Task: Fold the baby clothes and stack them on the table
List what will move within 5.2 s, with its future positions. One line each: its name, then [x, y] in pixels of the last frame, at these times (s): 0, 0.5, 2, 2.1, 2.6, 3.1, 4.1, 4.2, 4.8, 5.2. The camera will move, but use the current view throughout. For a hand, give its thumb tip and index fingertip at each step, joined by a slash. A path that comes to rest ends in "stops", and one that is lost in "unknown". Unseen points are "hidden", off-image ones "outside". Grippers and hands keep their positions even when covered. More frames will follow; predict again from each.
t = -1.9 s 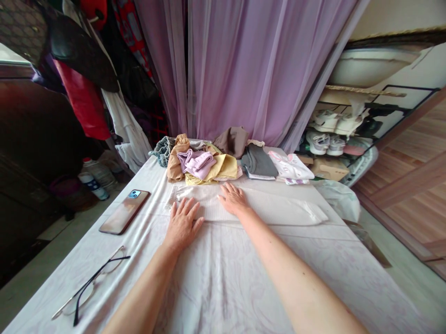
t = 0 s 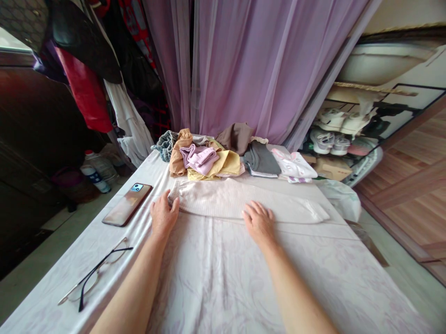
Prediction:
white ribbed baby pants: [245, 199] [242, 201] [224, 201] [224, 200] [224, 200] [222, 199] [222, 196] [220, 197] [218, 201] [230, 199]
left hand: [177, 199]/[170, 191] [177, 200]/[171, 192] [178, 200]/[172, 192] [179, 200]/[172, 192] [178, 200]/[171, 191] [188, 206]/[191, 197] [250, 228]/[254, 214] [256, 230]/[257, 212] [259, 232]/[260, 215] [227, 201]/[231, 198]
right hand: [245, 212]/[243, 206] [314, 216]/[331, 218] [243, 204]/[238, 200] [241, 206]/[236, 201] [237, 210]/[236, 205] [237, 208]/[235, 205] [265, 195]/[259, 193] [265, 191]/[261, 186] [252, 188]/[251, 187] [248, 197]/[243, 198]

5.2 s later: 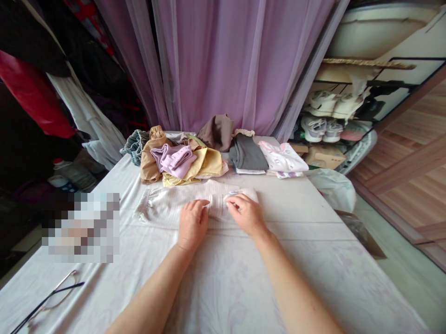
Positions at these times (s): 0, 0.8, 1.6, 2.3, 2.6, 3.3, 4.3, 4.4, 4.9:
white ribbed baby pants: [213, 204] [201, 201] [208, 206] [228, 206] [229, 207] [228, 206] [229, 206] [230, 207] [232, 209]
right hand: [230, 202]/[225, 203] [213, 212]/[210, 214] [274, 188]/[271, 187] [311, 196]/[306, 198] [303, 197]/[304, 199] unknown

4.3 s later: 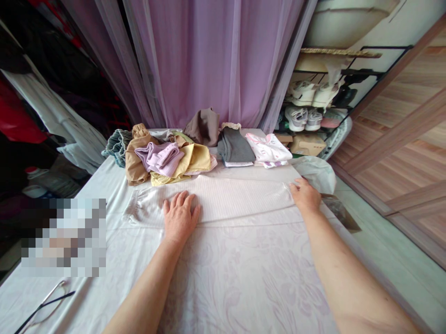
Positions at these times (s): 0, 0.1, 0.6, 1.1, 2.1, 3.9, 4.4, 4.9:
left hand: [198, 206]/[196, 196] [198, 206]/[196, 196] [198, 206]/[196, 196] [199, 206]/[195, 195] [201, 208]/[196, 196] [149, 222]/[139, 210] [149, 223]/[140, 212] [145, 220]/[129, 208]
right hand: [292, 184]/[295, 180] [296, 184]/[297, 182] [278, 192]/[276, 184] [273, 193]/[271, 186] [249, 206]/[248, 200] [224, 150]/[233, 152] unknown

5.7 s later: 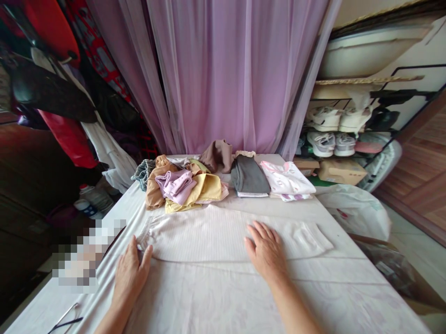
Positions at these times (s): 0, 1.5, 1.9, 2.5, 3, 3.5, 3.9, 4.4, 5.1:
white ribbed baby pants: [227, 236] [218, 238] [220, 237] [216, 240] [215, 242] [215, 239] [206, 240] stops
left hand: [149, 245]/[135, 236] [147, 232]/[145, 225] [144, 234]/[139, 226] [149, 229]/[148, 222] [150, 227]/[144, 224] [151, 222]/[145, 221] [178, 229]/[179, 216] [190, 228]/[189, 217] [196, 234]/[195, 219]

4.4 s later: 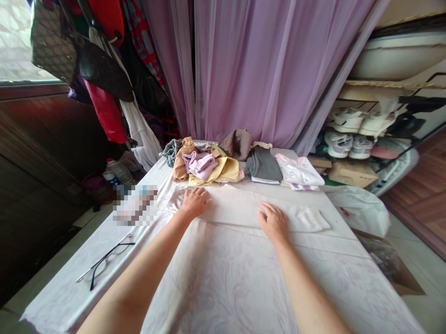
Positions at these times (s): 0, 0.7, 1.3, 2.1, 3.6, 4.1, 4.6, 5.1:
yellow baby garment: [225, 170] [225, 170] [225, 170] [225, 170] [221, 160] [226, 164] stops
left hand: [211, 200]/[209, 193] [215, 206]/[214, 194] [215, 206]/[214, 194] [215, 206]/[213, 195] [214, 206]/[213, 195] [214, 206]/[213, 194] [215, 206]/[212, 195] [200, 203]/[196, 192]
right hand: [260, 211]/[257, 206] [260, 211]/[257, 206] [242, 193]/[239, 189] [226, 184]/[227, 184] [211, 173]/[213, 167] [219, 188]/[218, 179] [223, 203]/[225, 194] [271, 215]/[273, 205]

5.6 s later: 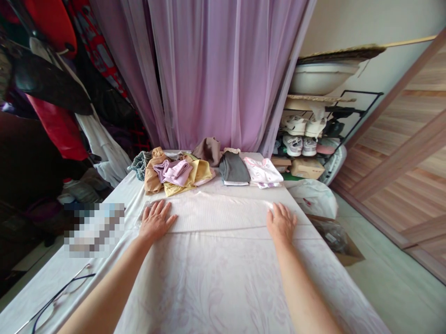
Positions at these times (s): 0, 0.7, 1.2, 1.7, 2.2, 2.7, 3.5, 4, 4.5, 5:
white ribbed baby pants: [216, 212] [219, 213] [208, 210] [183, 212] [171, 214] [173, 213] [173, 213] [173, 213] [174, 216] [179, 217]
left hand: [174, 214]/[169, 203] [174, 213]/[169, 203] [174, 214]/[169, 203] [175, 214]/[170, 204] [175, 214]/[170, 204] [200, 214]/[199, 203] [216, 219]/[214, 205] [219, 222]/[215, 205] [217, 226]/[213, 205] [206, 210]/[202, 203]
right hand: [269, 211]/[270, 205] [279, 213]/[289, 216] [267, 209]/[278, 202] [211, 211]/[211, 210] [200, 218]/[201, 217] [225, 208]/[223, 199] [245, 212]/[243, 212] [241, 222]/[242, 212] [244, 225]/[242, 214] [245, 229]/[243, 213]

